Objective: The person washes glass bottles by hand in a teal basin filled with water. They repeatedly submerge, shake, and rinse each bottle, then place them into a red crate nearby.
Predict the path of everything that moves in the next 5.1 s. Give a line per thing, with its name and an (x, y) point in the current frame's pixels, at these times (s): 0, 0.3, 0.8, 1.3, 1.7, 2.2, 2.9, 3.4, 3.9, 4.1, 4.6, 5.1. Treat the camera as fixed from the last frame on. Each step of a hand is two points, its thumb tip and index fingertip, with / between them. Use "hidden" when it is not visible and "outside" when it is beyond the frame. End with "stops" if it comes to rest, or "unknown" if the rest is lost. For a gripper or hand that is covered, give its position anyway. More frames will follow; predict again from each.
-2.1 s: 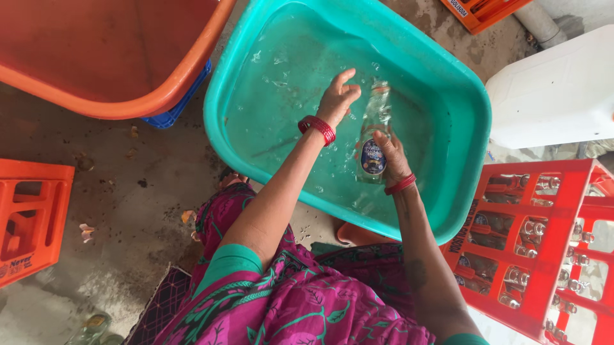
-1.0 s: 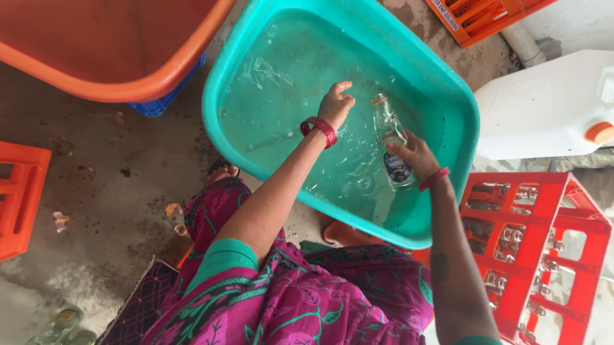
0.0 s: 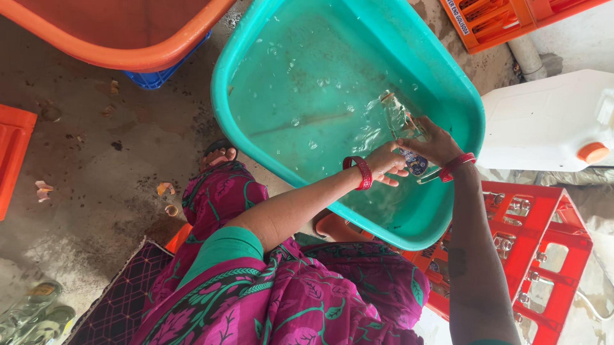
clear glass bottle with blue label: (410, 140) (409, 141) (405, 139) (407, 137) (410, 140) (413, 148) (419, 149) (425, 153) (373, 169) (360, 168) (354, 180) (361, 178)
left hand: (404, 164)/(402, 148) (405, 164)/(404, 147) (405, 140)/(397, 132) (413, 137)/(416, 127) (413, 156)/(413, 143) (373, 192)/(364, 180) (371, 189)/(365, 178) (370, 189)/(364, 180) (341, 129)/(337, 129) (338, 136)/(332, 136) (333, 157)/(338, 148) (344, 153)/(353, 150)
right hand: (399, 144)/(412, 121) (399, 145)/(412, 123) (394, 153)/(410, 127) (406, 160)/(411, 125) (405, 152)/(413, 131) (407, 158)/(416, 138) (415, 160)/(424, 137) (420, 162)/(427, 137) (369, 183)/(375, 158) (362, 191)/(365, 163) (350, 182)/(354, 166) (354, 183)/(360, 162)

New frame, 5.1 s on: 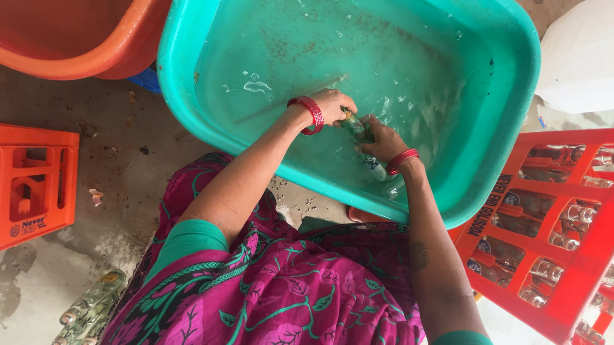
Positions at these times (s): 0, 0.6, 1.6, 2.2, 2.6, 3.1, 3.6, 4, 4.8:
left hand: (342, 118)/(353, 113) (345, 107)/(329, 120) (347, 112)/(337, 117) (347, 128)/(350, 116) (341, 92)/(327, 99) (346, 104)/(344, 97) (353, 110)/(342, 111) (358, 110)/(341, 98) (351, 111)/(342, 119)
right hand: (357, 149)/(363, 125) (348, 148)/(351, 115) (352, 135)/(363, 115) (359, 137)/(363, 125) (353, 125)/(354, 118) (360, 130)/(366, 121) (347, 143)/(358, 121) (353, 132)/(358, 120) (352, 140)/(355, 111)

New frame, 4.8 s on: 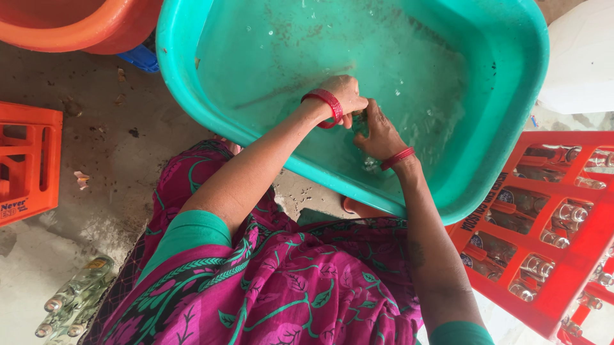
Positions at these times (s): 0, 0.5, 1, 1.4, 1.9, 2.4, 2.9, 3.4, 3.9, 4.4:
clear glass bottle with blue label: (366, 137) (366, 136) (370, 142) (370, 144) (373, 142) (370, 140) (396, 115) (471, 67) (544, 20) (470, 87)
left hand: (359, 105)/(349, 114) (362, 106)/(355, 99) (345, 96)/(345, 99) (343, 91)/(350, 86) (340, 105)/(360, 95) (349, 110)/(350, 103) (387, 71)/(375, 75) (379, 22)/(383, 6) (377, 17)/(387, 3) (381, 21)/(391, 9)
right hand: (358, 135)/(363, 106) (360, 136)/(366, 94) (363, 147)/(371, 125) (364, 145)/(368, 128) (371, 137)/(369, 118) (373, 127)/(367, 111) (385, 112)/(404, 88) (485, 43)/(518, 18) (548, 4)/outside (511, 52)/(514, 50)

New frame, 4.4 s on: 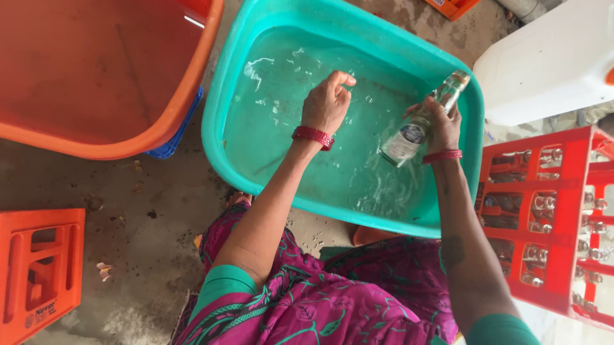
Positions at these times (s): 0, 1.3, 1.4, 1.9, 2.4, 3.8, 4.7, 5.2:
clear glass bottle with blue label: (422, 123) (427, 143) (427, 144) (436, 135) (429, 152) (423, 147) (415, 139) (421, 139)
left hand: (343, 88)/(348, 80) (337, 86)/(343, 78) (337, 86)/(344, 78) (340, 87)/(346, 79) (339, 89)/(346, 81) (335, 90)/(340, 82) (398, 192)/(394, 171) (396, 192)/(392, 170)
right hand: (442, 94)/(444, 92) (397, 143)/(396, 124) (397, 143)/(398, 126) (405, 138)/(407, 109) (400, 144)/(403, 129) (394, 152)/(400, 127) (387, 134)/(385, 107) (391, 134)/(392, 114)

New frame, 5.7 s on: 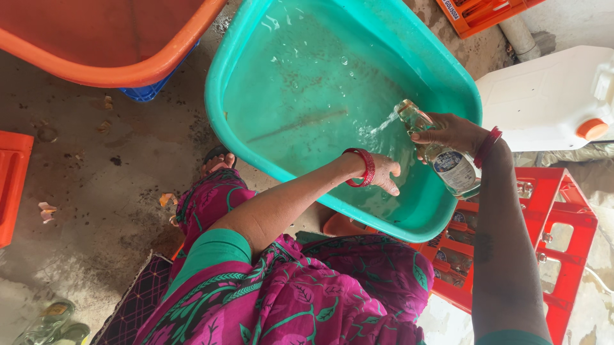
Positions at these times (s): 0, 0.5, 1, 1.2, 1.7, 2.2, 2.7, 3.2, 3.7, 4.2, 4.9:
clear glass bottle with blue label: (440, 150) (442, 155) (431, 129) (445, 104) (452, 120) (434, 159) (442, 173) (445, 175) (438, 142) (476, 95) (431, 157)
left hand: (396, 196)/(393, 174) (394, 196)/(392, 174) (403, 188)/(398, 142) (410, 161)/(397, 102) (413, 172)/(434, 158) (367, 180)/(363, 170) (360, 168)/(355, 158) (355, 157)/(349, 149) (368, 159)/(368, 135) (421, 131)/(427, 75) (356, 135)/(355, 116)
right hand: (413, 139)/(411, 125) (412, 146)/(413, 138) (420, 116)/(432, 93) (448, 88)/(465, 80) (475, 111)/(447, 77) (409, 152)/(407, 127) (415, 166)/(410, 159) (413, 165)/(410, 158) (426, 136)/(426, 117) (529, 97)/(514, 69) (416, 152)/(408, 127)

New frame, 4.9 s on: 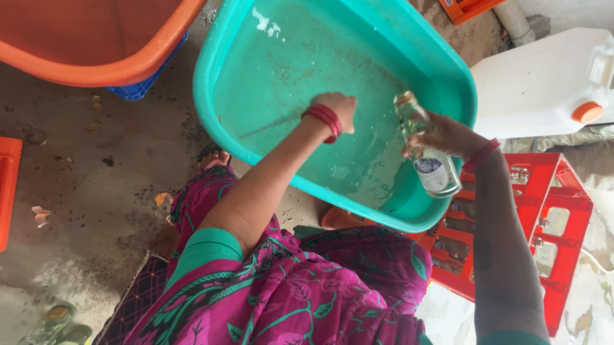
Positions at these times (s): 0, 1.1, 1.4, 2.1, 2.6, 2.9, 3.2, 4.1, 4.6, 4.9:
clear glass bottle with blue label: (426, 147) (434, 171) (383, 174) (367, 180) (363, 180) (363, 180) (363, 182) (365, 178) stops
left hand: (351, 128)/(350, 108) (346, 113)/(343, 101) (345, 129)/(344, 125) (333, 166)/(338, 154) (334, 159)/(345, 155) (332, 161)/(346, 152) (332, 162)/(346, 151) (343, 165)/(349, 150) (348, 153)/(345, 147) (356, 157)/(353, 145)
right hand: (410, 141)/(402, 117) (410, 165)/(402, 150) (376, 181)/(377, 150) (359, 189)/(356, 166) (360, 188)/(356, 163) (361, 189)/(356, 164) (361, 190)/(356, 167) (354, 168)/(352, 152) (352, 174)/(355, 156) (356, 176)/(357, 166)

